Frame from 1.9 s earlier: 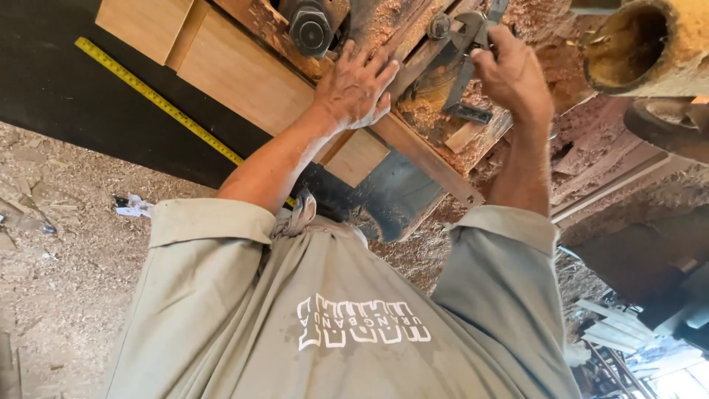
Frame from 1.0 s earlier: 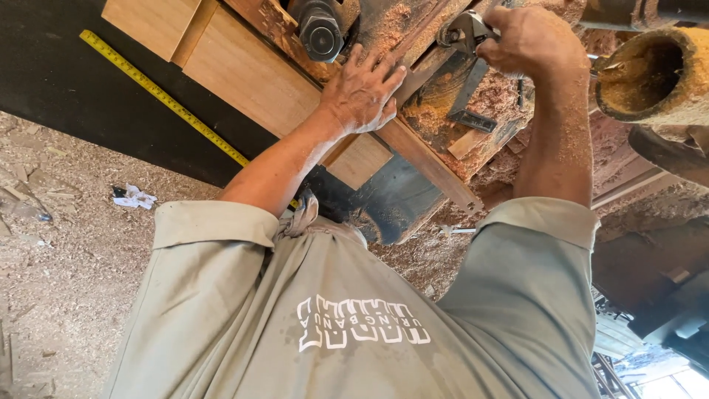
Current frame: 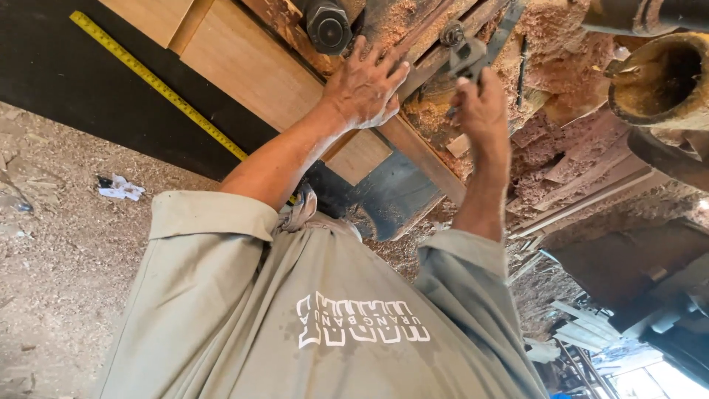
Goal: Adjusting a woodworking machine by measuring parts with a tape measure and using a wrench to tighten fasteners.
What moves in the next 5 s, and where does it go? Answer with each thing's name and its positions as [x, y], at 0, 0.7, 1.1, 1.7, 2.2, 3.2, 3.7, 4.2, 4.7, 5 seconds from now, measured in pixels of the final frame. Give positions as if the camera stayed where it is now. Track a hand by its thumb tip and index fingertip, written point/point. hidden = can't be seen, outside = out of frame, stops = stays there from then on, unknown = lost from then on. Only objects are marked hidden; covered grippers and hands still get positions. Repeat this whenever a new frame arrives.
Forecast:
adjustable steel wrench: [472, 102] [537, 51] [530, 68] [527, 68] [523, 75] [515, 85] [530, 69] [524, 73] [515, 82] [521, 79]
right hand: [466, 78]/[463, 80] [501, 37]/[502, 36] [498, 52]/[501, 35] [512, 68]/[516, 43] [509, 75]/[506, 50] [471, 55]/[485, 61] [489, 45]/[492, 43] [489, 46]/[491, 52] [469, 52]/[484, 67] [466, 52]/[489, 59]

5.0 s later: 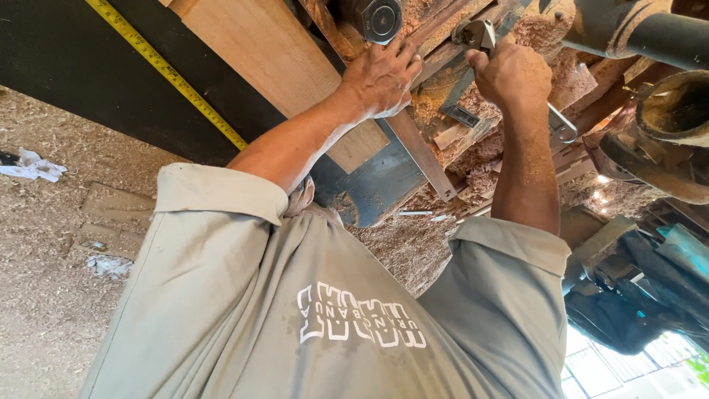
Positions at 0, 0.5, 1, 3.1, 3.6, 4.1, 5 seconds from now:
adjustable steel wrench: [518, 82] [517, 85] [519, 84] hidden hidden hidden [470, 93]
right hand: [473, 50]/[490, 59] [488, 50]/[487, 56] [500, 81]/[515, 52] unknown

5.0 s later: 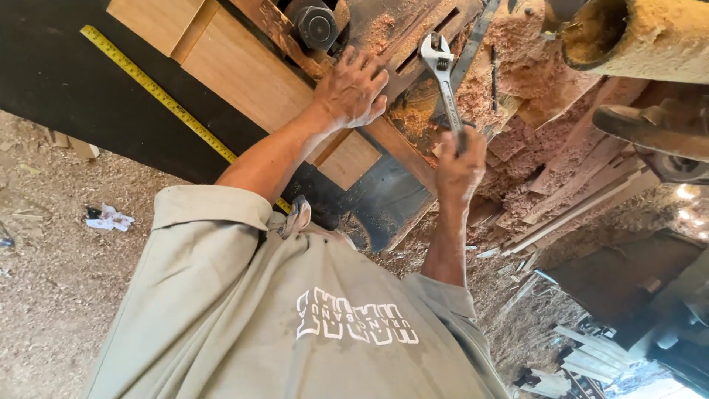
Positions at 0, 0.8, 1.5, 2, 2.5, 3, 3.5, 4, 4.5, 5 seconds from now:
adjustable steel wrench: [448, 95] [372, 58] [450, 50] [493, 45] [437, 98] [402, 95] [436, 120] [463, 104] [461, 92] [461, 85]
left hand: [385, 96]/[382, 75] [383, 129]/[387, 76] [377, 116]/[375, 91] [373, 113]/[371, 90] [374, 111]/[370, 90] [379, 115]/[371, 91] [382, 110]/[370, 91] [397, 107]/[385, 57] stops
right hand: [452, 136]/[459, 131] [342, 68]/[345, 61] unknown

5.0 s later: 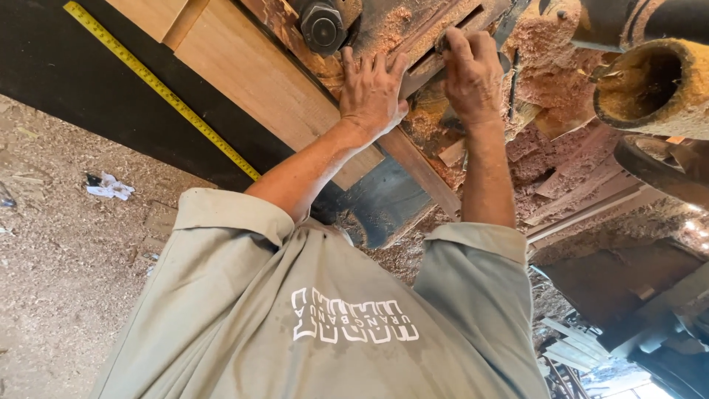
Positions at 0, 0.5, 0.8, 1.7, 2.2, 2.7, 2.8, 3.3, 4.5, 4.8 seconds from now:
adjustable steel wrench: [479, 94] [480, 91] [480, 92] [482, 104] [495, 119] [517, 93] [521, 88] [515, 78] [511, 74] [507, 83]
left hand: [408, 106]/[400, 57] [408, 103]/[401, 57] [409, 104]/[403, 58] [386, 65]/[398, 52] [392, 96]/[397, 73] [389, 100]/[396, 73] [389, 102]/[396, 73] [385, 102]/[392, 76] stops
right hand: [449, 45]/[450, 36] [451, 42]/[453, 40] [451, 42]/[452, 48] [482, 89]/[501, 85] [488, 102]/[495, 99] [489, 69]/[491, 62] [490, 65]/[491, 58] [480, 64]/[484, 50] [475, 60]/[477, 64] [475, 66]/[469, 66]

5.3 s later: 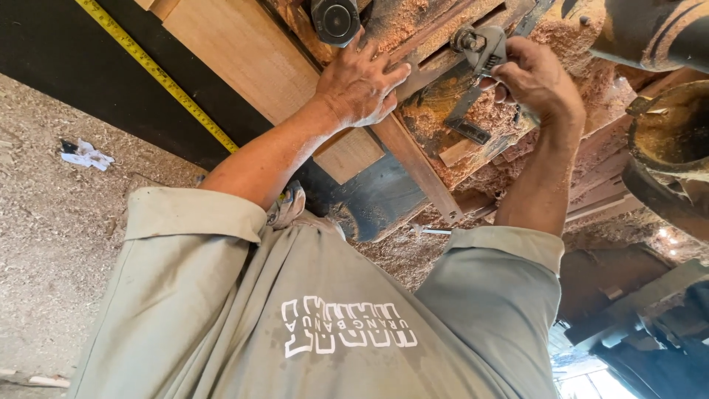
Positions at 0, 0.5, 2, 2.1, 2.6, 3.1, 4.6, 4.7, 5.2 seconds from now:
adjustable steel wrench: [521, 98] [468, 103] [463, 121] [484, 117] [540, 78] [545, 65] [497, 109] [508, 101] [507, 93]
right hand: [500, 68]/[487, 62] [467, 66]/[465, 75] [473, 90]/[459, 80] [486, 87]/[472, 78] [510, 56]/[497, 44] [503, 49]/[501, 40] [489, 80]/[480, 80] [492, 76]/[481, 75] [485, 61]/[484, 74]

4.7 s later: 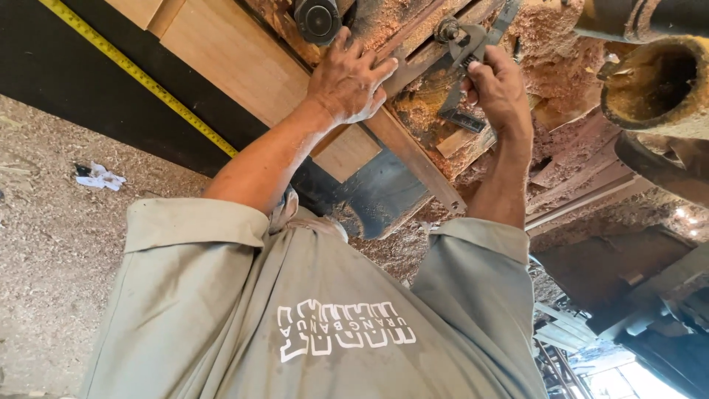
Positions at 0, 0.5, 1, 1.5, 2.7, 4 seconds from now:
adjustable steel wrench: [495, 89] [494, 81] [436, 97] [419, 97] [543, 37] [523, 55]
right hand: [477, 66]/[467, 66] [469, 52]/[470, 65] [450, 61]/[441, 72] [439, 60]/[429, 71] [481, 35]/[485, 20] [465, 38]/[495, 50]

